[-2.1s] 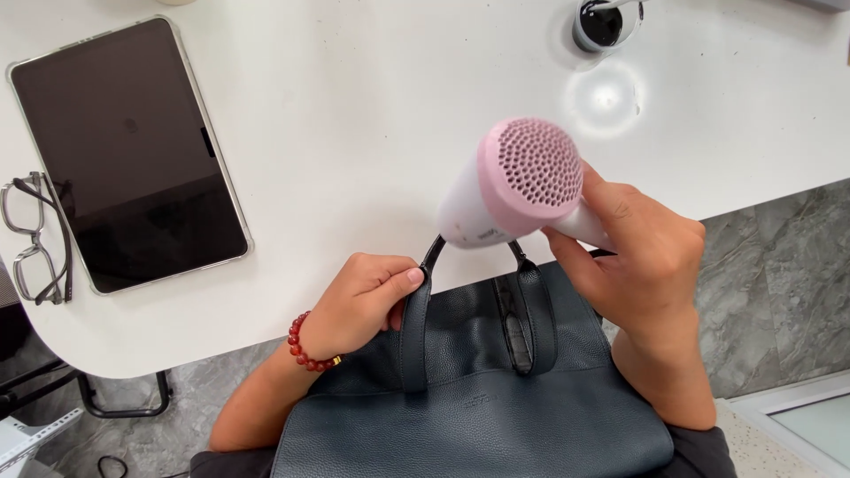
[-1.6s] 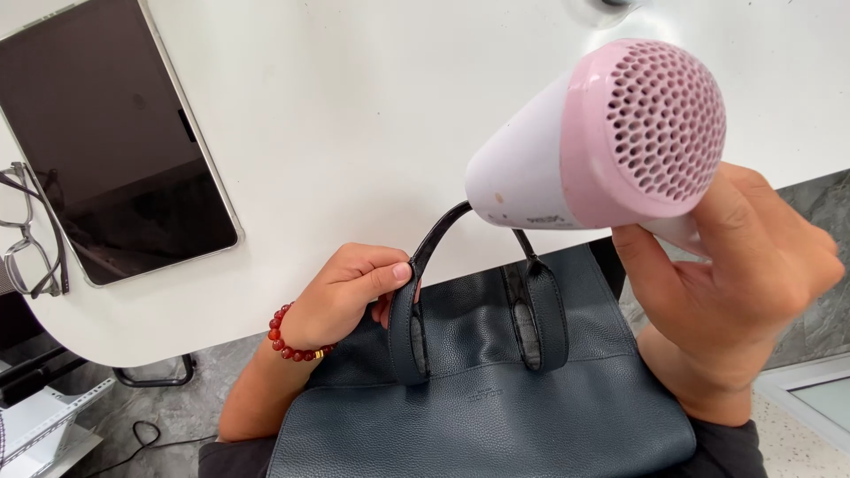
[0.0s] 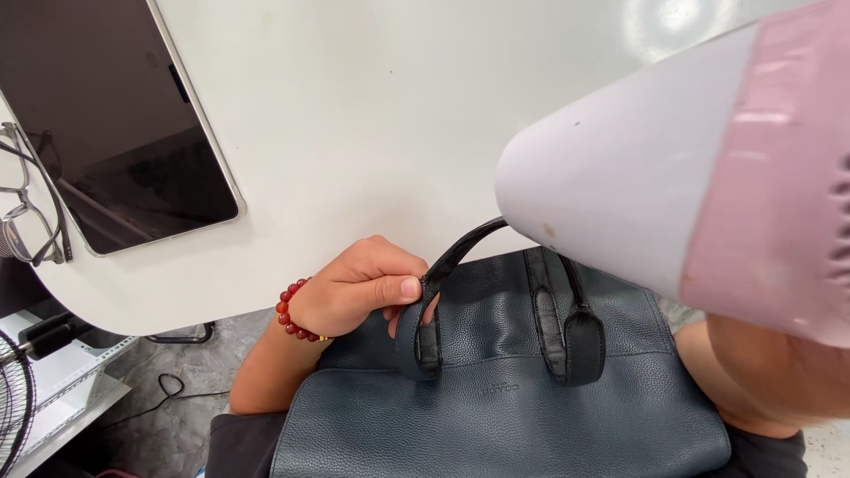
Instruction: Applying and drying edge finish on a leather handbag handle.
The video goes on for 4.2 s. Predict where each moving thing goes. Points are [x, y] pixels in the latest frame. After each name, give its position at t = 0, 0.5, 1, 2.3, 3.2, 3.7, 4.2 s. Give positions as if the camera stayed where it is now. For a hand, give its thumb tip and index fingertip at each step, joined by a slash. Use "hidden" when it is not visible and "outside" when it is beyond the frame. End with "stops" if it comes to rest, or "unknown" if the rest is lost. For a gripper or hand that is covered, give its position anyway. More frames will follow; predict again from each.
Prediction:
pink and white hair dryer: hidden hidden [715, 156] [717, 222] [691, 324] hidden hidden
dark navy leather handbag: [498, 382] [502, 374] [497, 386] [397, 461] [352, 463] [343, 464] [432, 422]
left hand: [420, 280]/[422, 319] [415, 268]/[417, 308] [408, 281]/[412, 311] [376, 353]/[405, 340] [386, 351]/[392, 337] [385, 337]/[395, 326] [405, 364]/[427, 345]

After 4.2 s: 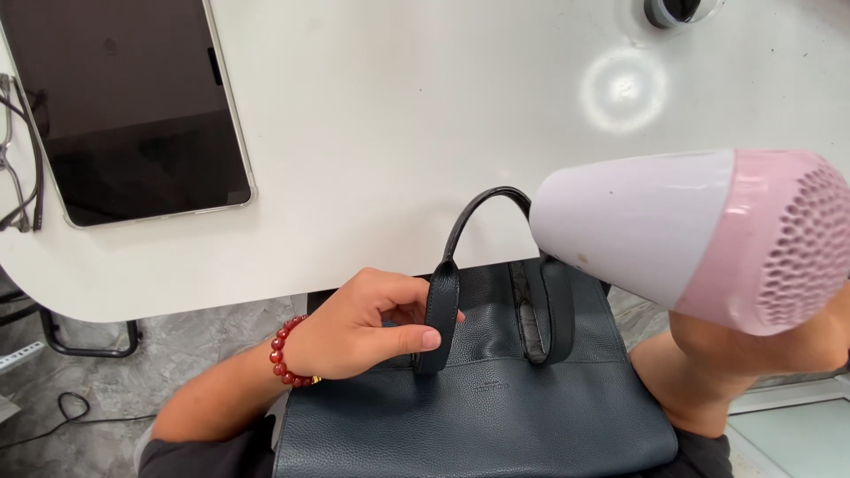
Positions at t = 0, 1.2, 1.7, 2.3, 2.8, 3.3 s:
pink and white hair dryer: hidden [632, 193] [663, 169] [646, 208] [686, 184] [684, 197]
dark navy leather handbag: [478, 385] [508, 373] [510, 384] stops
left hand: [437, 342]/[454, 327] [443, 312]/[453, 304] [408, 265]/[402, 278] [390, 209]/[390, 199] [384, 208]/[383, 200] [380, 207]/[381, 199]

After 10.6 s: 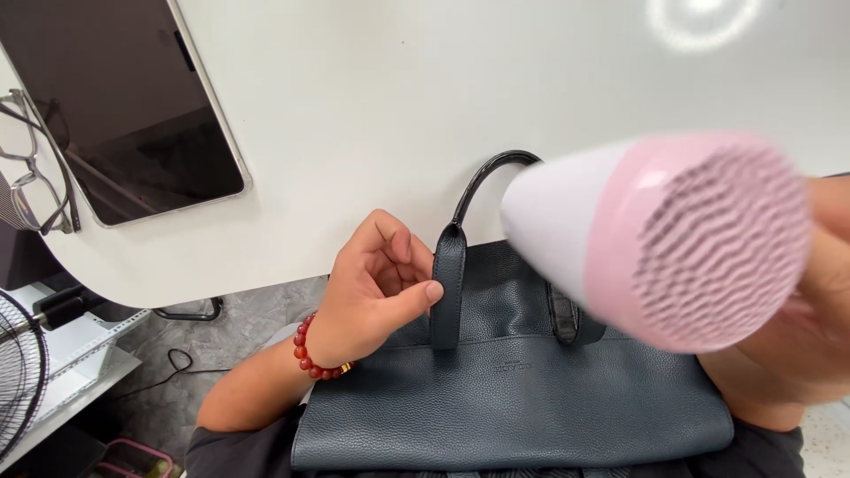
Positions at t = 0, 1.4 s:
dark navy leather handbag: [507, 369] [480, 390]
left hand: [434, 288]/[403, 258] [383, 187]/[374, 204]

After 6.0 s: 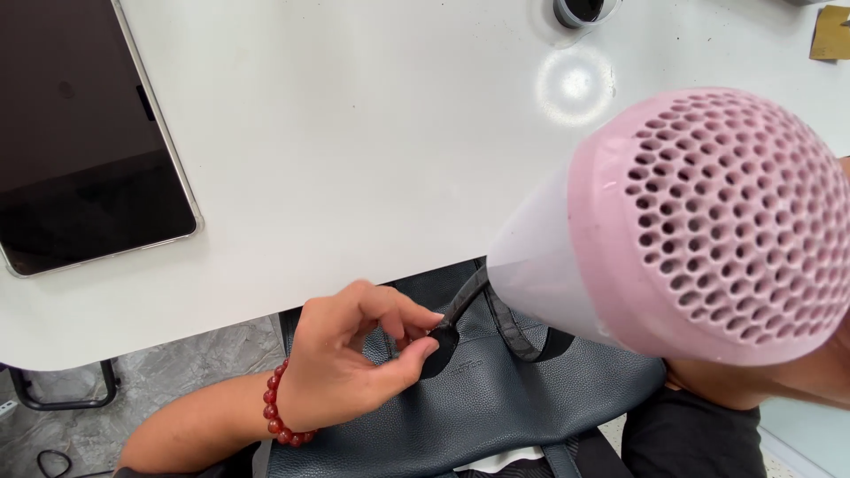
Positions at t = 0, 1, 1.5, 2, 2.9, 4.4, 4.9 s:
pink and white hair dryer: hidden hidden hidden [612, 264] [713, 248] [623, 108] [607, 117]
dark navy leather handbag: [474, 376] [420, 394] [402, 404] [416, 402] [472, 385] stops
left hand: [426, 345]/[406, 325] [422, 306]/[420, 284] [411, 305]/[408, 277] [413, 286]/[408, 275] [405, 264]/[419, 277] [374, 260]/[415, 170] [361, 271]/[400, 169]

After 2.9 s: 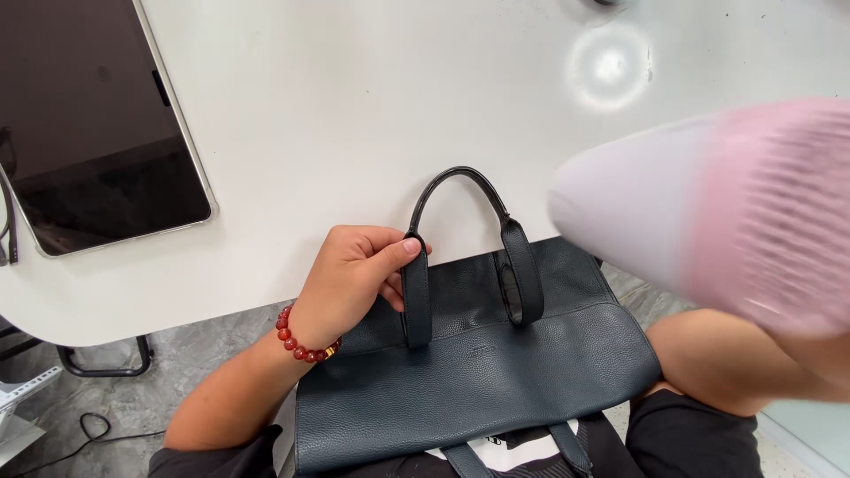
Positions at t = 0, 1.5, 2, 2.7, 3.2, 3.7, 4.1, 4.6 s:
pink and white hair dryer: [724, 212] [627, 69] [609, 78] [603, 91] [617, 131] [570, 170] [568, 128] [508, 179]
left hand: [414, 242]/[428, 257] [373, 216]/[419, 139] [359, 224]/[404, 139] [360, 229]/[404, 148] [391, 174]/[445, 173] [381, 166]/[410, 177] [392, 176]/[399, 183] [402, 210]/[402, 186]
right hand: [647, 207]/[680, 135] [633, 151]/[702, 63] [644, 162]/[707, 72] [632, 186]/[706, 79] [625, 178]/[686, 126] [603, 178]/[646, 143] [602, 160]/[644, 117] [571, 180]/[571, 158]

